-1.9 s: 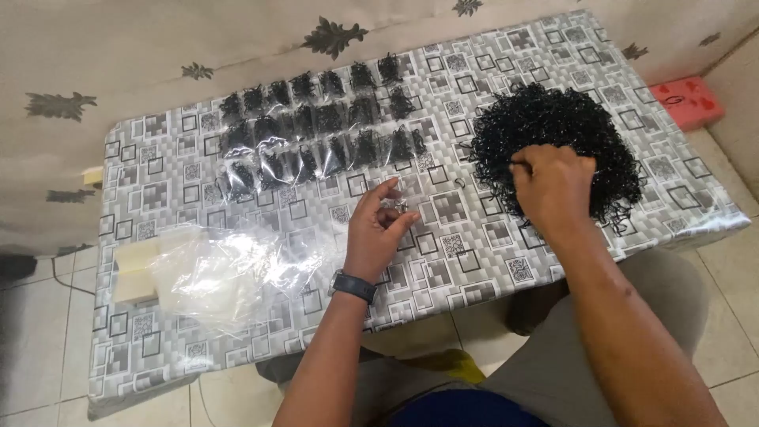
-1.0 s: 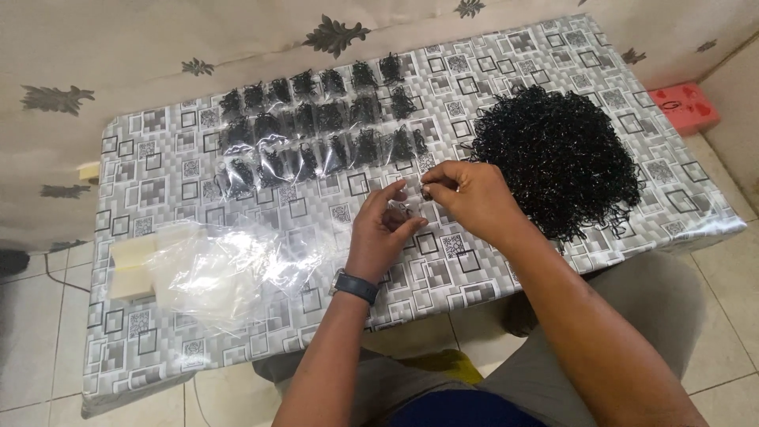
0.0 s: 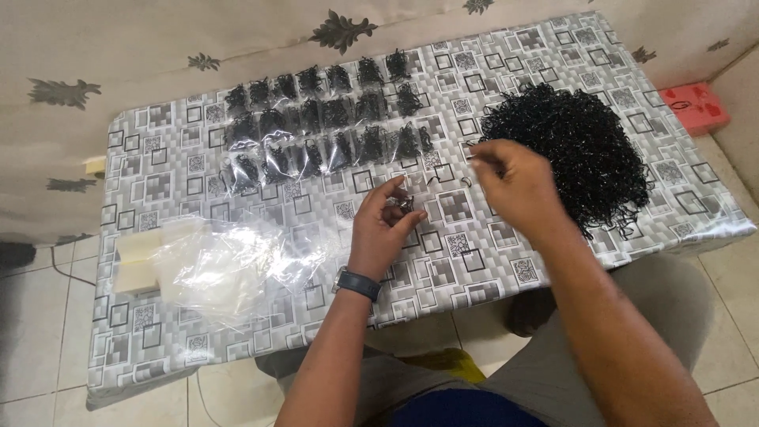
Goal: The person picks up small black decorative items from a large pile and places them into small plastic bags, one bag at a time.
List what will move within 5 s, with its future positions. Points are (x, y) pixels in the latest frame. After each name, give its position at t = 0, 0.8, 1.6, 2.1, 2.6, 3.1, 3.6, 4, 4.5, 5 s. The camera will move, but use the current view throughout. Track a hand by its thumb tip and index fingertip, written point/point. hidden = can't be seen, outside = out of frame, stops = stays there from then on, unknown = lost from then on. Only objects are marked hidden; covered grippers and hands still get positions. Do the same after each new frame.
left hand: (423, 214)/(400, 177) (427, 217)/(409, 180) (428, 220)/(411, 181) (417, 219)/(395, 183) (410, 219)/(386, 185) (407, 220)/(382, 184) (411, 221)/(386, 186) (417, 220)/(394, 184) (413, 219)/(390, 184) (419, 221)/(397, 186)
right hand: (478, 168)/(469, 158) (493, 178)/(493, 171) (442, 190)/(440, 191) (445, 184)/(443, 178) (473, 215)/(485, 190) (454, 207)/(452, 183) (504, 175)/(503, 170) (440, 176)/(437, 167) (486, 171)/(506, 147) (471, 182)/(466, 172)

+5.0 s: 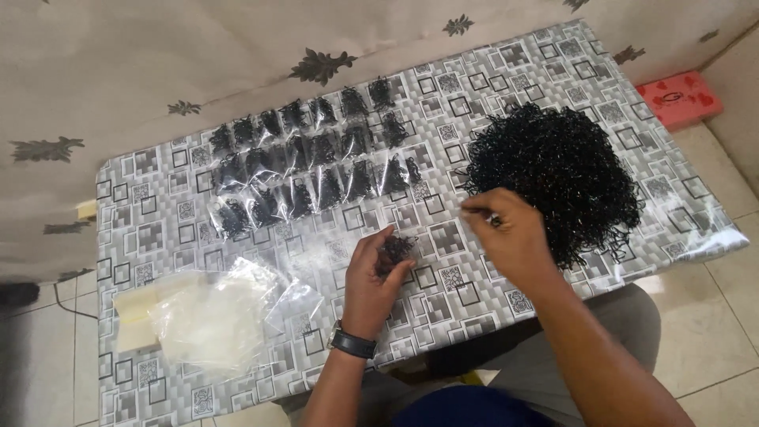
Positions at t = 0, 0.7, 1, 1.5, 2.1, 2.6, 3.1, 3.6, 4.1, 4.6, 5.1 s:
small clear plastic bag of black items: (395, 250) (392, 248) (391, 252) (407, 231) (417, 241) (414, 242) (409, 238) (413, 239) (419, 242) (417, 241) (413, 238)
left hand: (413, 261)/(390, 225) (412, 265)/(385, 225) (409, 263)/(390, 234) (422, 243)/(410, 215) (431, 253)/(424, 225) (430, 254)/(423, 223) (420, 243)/(414, 227) (423, 246)/(415, 226) (432, 256)/(424, 226) (430, 253)/(420, 224) (427, 252)/(417, 222)
right hand: (463, 219)/(458, 210) (411, 225)/(399, 222) (421, 232)/(404, 229) (515, 196)/(514, 190) (442, 218)/(435, 214) (437, 220)/(429, 228) (451, 248)/(448, 234) (512, 211)/(513, 208) (447, 217)/(444, 211) (441, 217)/(432, 220) (449, 221)/(429, 207)

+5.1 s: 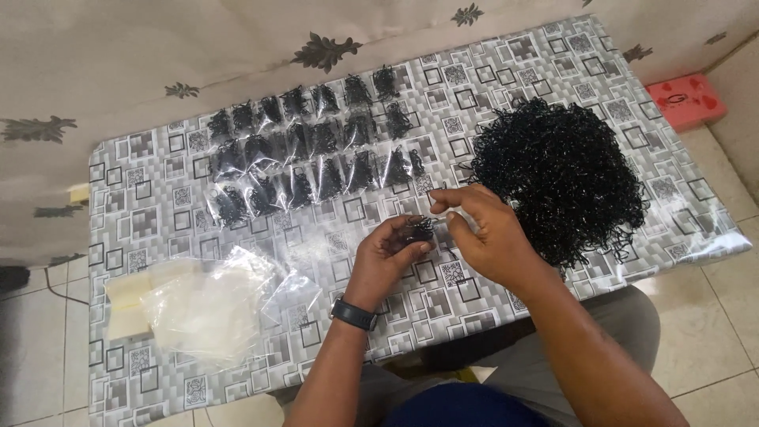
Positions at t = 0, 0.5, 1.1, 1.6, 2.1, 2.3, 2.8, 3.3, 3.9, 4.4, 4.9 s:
small clear plastic bag of black items: (414, 232) (402, 225) (399, 224) (399, 225) (399, 226) (399, 221) (399, 224) (398, 223) (411, 236) (399, 235) (352, 140)
left hand: (428, 247)/(418, 217) (419, 239)/(402, 206) (416, 238)/(400, 204) (394, 226)/(393, 200) (379, 223)/(388, 201) (406, 233)/(392, 202) (410, 235)/(396, 208) (410, 237)/(395, 207) (419, 252)/(414, 213) (387, 227)/(397, 213) (364, 138)/(364, 130)
right hand: (452, 216)/(432, 201) (455, 244)/(449, 212) (441, 233)/(436, 211) (437, 264)/(445, 234) (456, 247)/(460, 242) (466, 239)/(470, 236) (470, 237)/(468, 233) (486, 195)/(485, 193) (425, 215)/(420, 218) (441, 268)/(439, 247) (448, 270)/(447, 251)

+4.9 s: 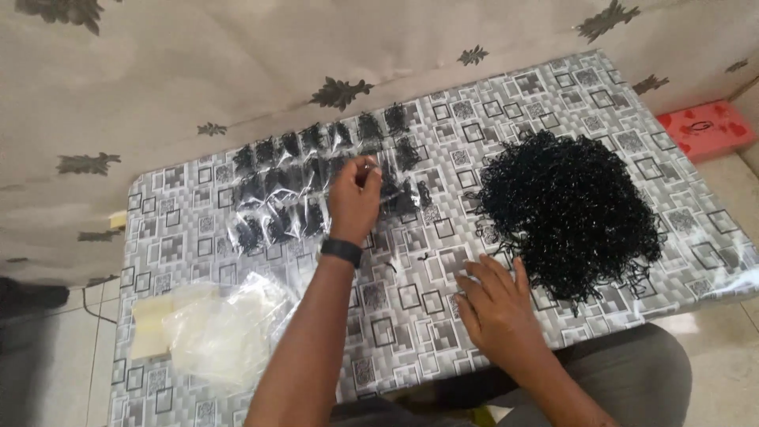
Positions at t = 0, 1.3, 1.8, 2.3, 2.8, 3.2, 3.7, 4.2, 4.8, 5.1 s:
small clear plastic bag of black items: (365, 173) (350, 374) (354, 368) (352, 374) (353, 376) (356, 371) (358, 365) stops
left hand: (377, 171)/(376, 163) (364, 362)/(362, 344) (363, 354)/(365, 338) (357, 362)/(360, 343) (359, 362)/(363, 346) (364, 357)/(367, 338) (366, 350)/(369, 334) (366, 340)/(368, 327) stops
right hand: (459, 300)/(457, 281) (412, 301)/(407, 265) (414, 279)/(436, 240) (485, 225)/(489, 212) (539, 210)/(531, 196) (508, 257)/(491, 255) (512, 224)/(485, 229) (513, 200)/(515, 177) (539, 198)/(524, 187) (575, 191)/(594, 164)

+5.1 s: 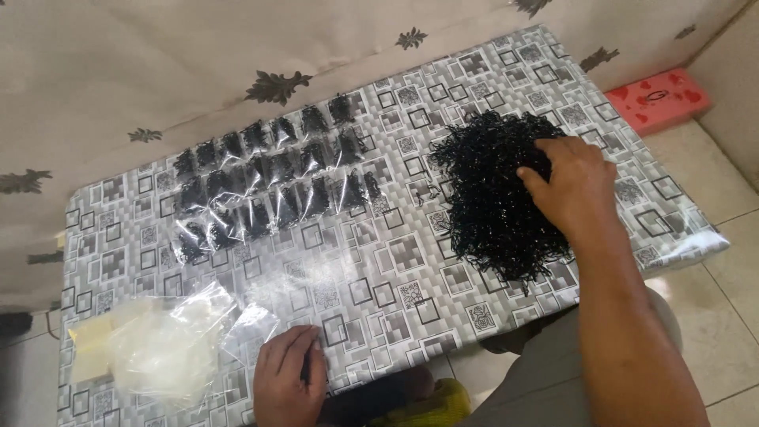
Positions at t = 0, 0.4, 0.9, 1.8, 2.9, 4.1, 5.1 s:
right hand: (520, 172)/(537, 144) (509, 181)/(510, 157) (550, 203)/(559, 174) (572, 198)/(569, 220) (397, 256)/(388, 218) (510, 166)/(530, 150) (553, 205)/(572, 188)

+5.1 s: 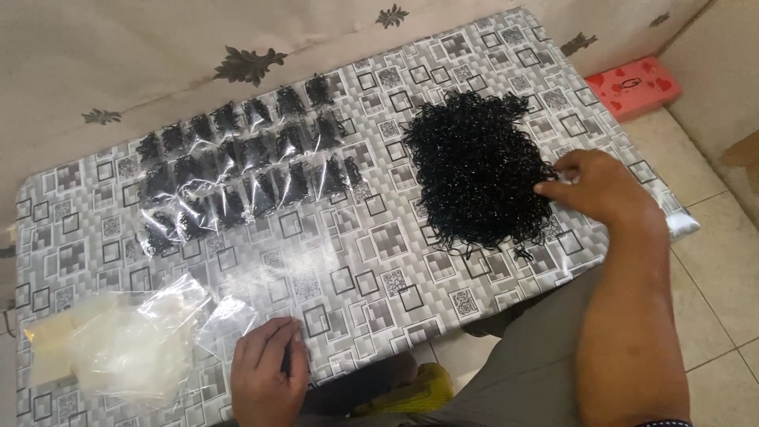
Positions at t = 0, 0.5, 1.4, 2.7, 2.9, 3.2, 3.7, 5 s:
right hand: (536, 190)/(554, 172) (501, 179)/(509, 155) (475, 172)/(482, 153) (502, 153)/(494, 135) (501, 152)/(496, 135) (488, 157)/(486, 145) (481, 163)/(481, 153) (491, 157)/(486, 151)

